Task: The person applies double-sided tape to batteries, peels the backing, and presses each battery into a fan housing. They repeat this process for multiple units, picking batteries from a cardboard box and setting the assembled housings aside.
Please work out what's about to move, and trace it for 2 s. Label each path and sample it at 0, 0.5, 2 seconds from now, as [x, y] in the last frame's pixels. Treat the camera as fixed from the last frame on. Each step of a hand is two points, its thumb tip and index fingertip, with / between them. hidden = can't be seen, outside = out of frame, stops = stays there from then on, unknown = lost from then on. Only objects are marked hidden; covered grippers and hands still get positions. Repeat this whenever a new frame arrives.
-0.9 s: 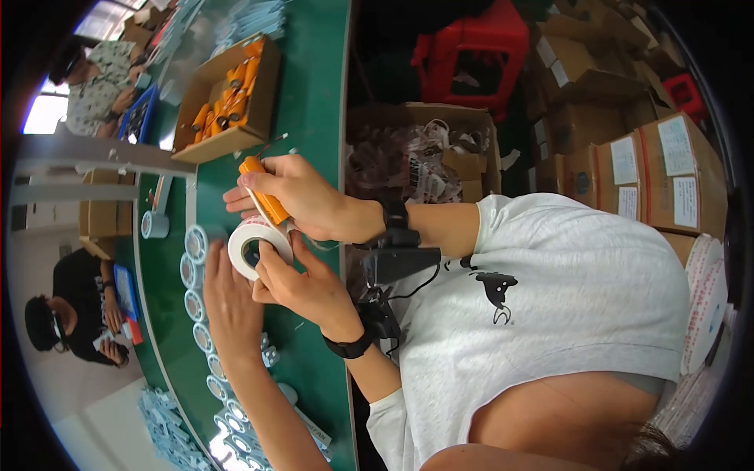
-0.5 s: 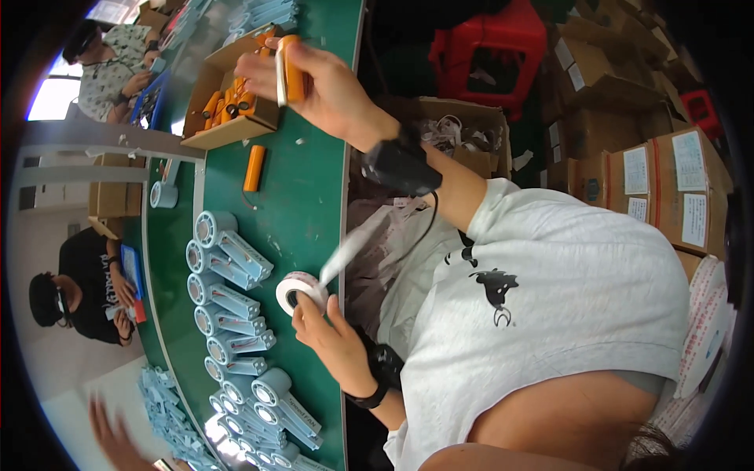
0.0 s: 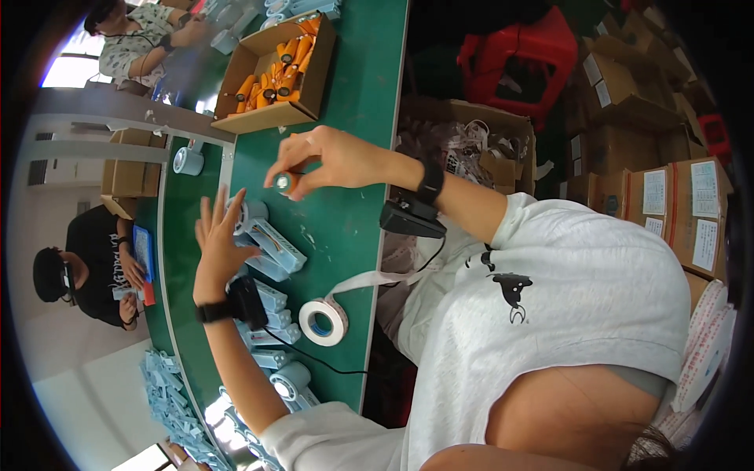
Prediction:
orange cylindrical battery: [286, 183] [288, 174] [277, 166]
light blue fan housing: [266, 235] [277, 191] [284, 191]
left hand: [239, 241]/[231, 194] [266, 216]/[265, 193] [288, 208]/[283, 193]
right hand: [298, 198]/[279, 186] [288, 184]/[264, 175] [284, 175]/[269, 165]

